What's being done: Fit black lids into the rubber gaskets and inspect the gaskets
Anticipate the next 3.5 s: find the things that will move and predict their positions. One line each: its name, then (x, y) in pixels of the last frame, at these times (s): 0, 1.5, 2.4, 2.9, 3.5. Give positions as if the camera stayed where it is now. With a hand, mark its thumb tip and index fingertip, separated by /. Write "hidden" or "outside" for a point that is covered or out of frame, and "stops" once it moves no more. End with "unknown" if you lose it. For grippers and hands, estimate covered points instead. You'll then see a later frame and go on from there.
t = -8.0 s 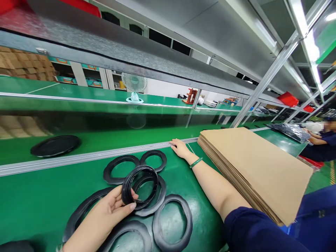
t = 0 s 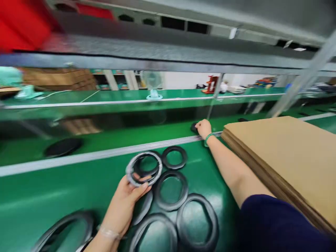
black rubber gasket: (144, 168) (143, 171) (143, 175) (141, 178) (176, 120)
black round lid: (195, 127) (142, 171) (143, 175) (141, 178) (176, 120)
left hand: (150, 184)/(140, 178) (150, 187)/(136, 178) (151, 188)/(132, 172) (139, 180)/(133, 175) (152, 193)/(149, 173)
right hand: (195, 125)/(196, 126) (145, 175)/(142, 170) (146, 162)/(146, 160) (141, 175)/(143, 165) (174, 130)/(173, 123)

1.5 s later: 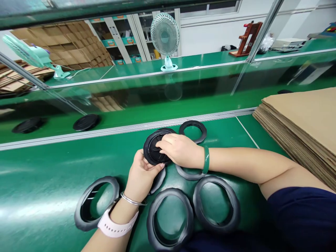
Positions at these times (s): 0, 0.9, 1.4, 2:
black rubber gasket: (159, 147) (159, 151) (157, 154) (195, 91)
black round lid: (158, 147) (159, 151) (157, 154) (195, 91)
left hand: (167, 163)/(153, 153) (167, 165)/(148, 147) (155, 156)/(149, 150) (168, 169)/(164, 150)
right hand: (161, 151)/(158, 147) (161, 138)/(161, 136) (157, 151)/(158, 141) (192, 104)/(191, 95)

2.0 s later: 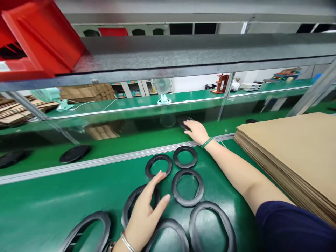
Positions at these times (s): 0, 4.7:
black rubber gasket: (185, 157) (166, 177)
right hand: (184, 133)/(183, 126) (181, 160)/(182, 148)

